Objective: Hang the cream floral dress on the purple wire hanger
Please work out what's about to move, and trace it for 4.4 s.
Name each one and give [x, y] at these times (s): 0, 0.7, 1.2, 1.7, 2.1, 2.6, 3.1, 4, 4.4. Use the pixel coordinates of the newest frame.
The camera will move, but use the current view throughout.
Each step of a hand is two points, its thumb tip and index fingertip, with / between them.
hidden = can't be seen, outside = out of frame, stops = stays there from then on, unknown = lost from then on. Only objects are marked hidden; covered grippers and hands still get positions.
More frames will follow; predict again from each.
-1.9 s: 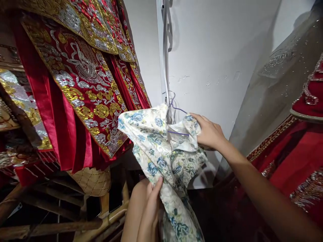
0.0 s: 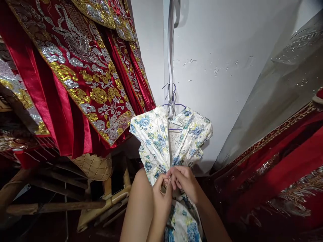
cream floral dress: [171, 161] [178, 160] [172, 162] [184, 165] [177, 187] [182, 188] [183, 171] [179, 151] [177, 154]
purple wire hanger: [172, 117] [172, 117] [172, 117] [172, 117] [172, 117] [172, 117] [172, 117] [174, 110] [173, 110]
left hand: [170, 177]/[171, 184] [165, 138]/[167, 132] [136, 109]/[139, 111] [156, 148]/[153, 149] [176, 146]/[177, 151] [172, 166]/[174, 168] [167, 159]/[159, 167] [138, 127]/[141, 125] [133, 125]/[135, 124]
right hand: [169, 165]/[167, 176] [172, 117]/[169, 125] [172, 138]/[172, 144] [178, 156]/[179, 165] [190, 150]/[182, 162] [185, 156]/[185, 156] unknown

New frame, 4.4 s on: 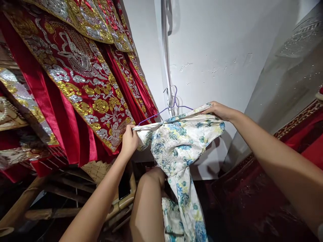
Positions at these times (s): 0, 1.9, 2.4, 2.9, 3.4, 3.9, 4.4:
cream floral dress: [179, 158] [140, 166] [172, 172] [164, 168] [165, 169] [176, 166] [173, 168]
purple wire hanger: [173, 114] hidden hidden [169, 124] [167, 119] stops
right hand: [199, 115]/[199, 114] [194, 186]/[187, 191] [193, 187]/[188, 189] [175, 172]/[177, 171] [175, 168]/[177, 175] [180, 172]/[177, 176] [178, 132]/[177, 137]

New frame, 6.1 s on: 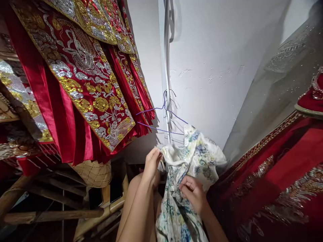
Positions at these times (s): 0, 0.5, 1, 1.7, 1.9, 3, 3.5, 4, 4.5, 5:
cream floral dress: [184, 178] [176, 196] [177, 174] [170, 170] [171, 169] [177, 164] [171, 163] [165, 162] [168, 165] [167, 166]
purple wire hanger: [166, 121] [166, 121] [166, 121] [170, 120] [173, 119] [166, 115] [171, 117] [176, 118] [171, 124] [171, 124]
left hand: [163, 151]/[163, 153] [179, 160]/[177, 141] [154, 164]/[149, 171] [135, 140]/[138, 144] [145, 125]/[149, 120] [148, 117]/[146, 124] unknown
right hand: [179, 180]/[184, 188] [179, 149]/[164, 160] [197, 127]/[195, 129] [190, 129]/[194, 135] [188, 133]/[188, 138] [212, 114]/[200, 115] [181, 169]/[168, 141] [195, 135]/[198, 120] [185, 153]/[177, 138] [171, 177]/[177, 186]

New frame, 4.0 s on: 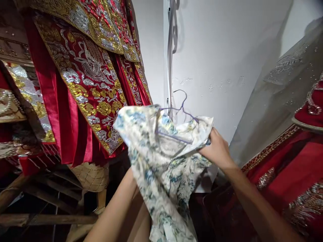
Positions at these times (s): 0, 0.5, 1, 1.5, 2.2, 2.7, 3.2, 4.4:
cream floral dress: [164, 168] [166, 172] [166, 172] [169, 177] [176, 178] [173, 177] [184, 181] [174, 192]
purple wire hanger: [177, 124] [171, 130] stops
left hand: [152, 137]/[166, 141] [156, 173]/[155, 168] [166, 190]/[159, 176] [169, 190]/[165, 184] [175, 173]/[177, 169] [146, 117]/[147, 119] [155, 165]/[156, 167] [148, 173]/[143, 181]
right hand: [195, 142]/[198, 127] [184, 160]/[177, 145] [169, 185]/[175, 195] [174, 190]/[180, 205] [182, 126]/[184, 133] [178, 149]/[180, 156] [186, 184]/[190, 196] [186, 140]/[187, 143]

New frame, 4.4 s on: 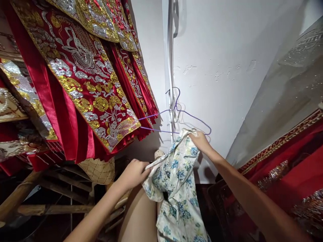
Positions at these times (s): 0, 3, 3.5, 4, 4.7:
cream floral dress: [178, 185] hidden hidden [164, 172] [165, 174]
right hand: [189, 133]/[190, 137] [210, 218]/[181, 169] [186, 193]/[174, 188] [174, 181]/[176, 179] [178, 178]/[181, 189]

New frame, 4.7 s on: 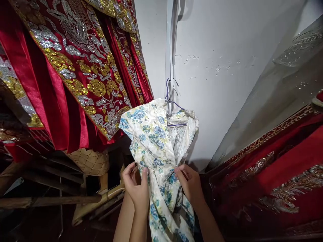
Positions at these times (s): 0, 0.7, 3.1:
cream floral dress: [161, 165] [169, 160] [177, 178]
left hand: [147, 167]/[138, 162] [172, 174]/[173, 179] [167, 165]/[162, 170]
right hand: [175, 168]/[177, 179] [166, 166]/[169, 176] [181, 128]/[179, 126]

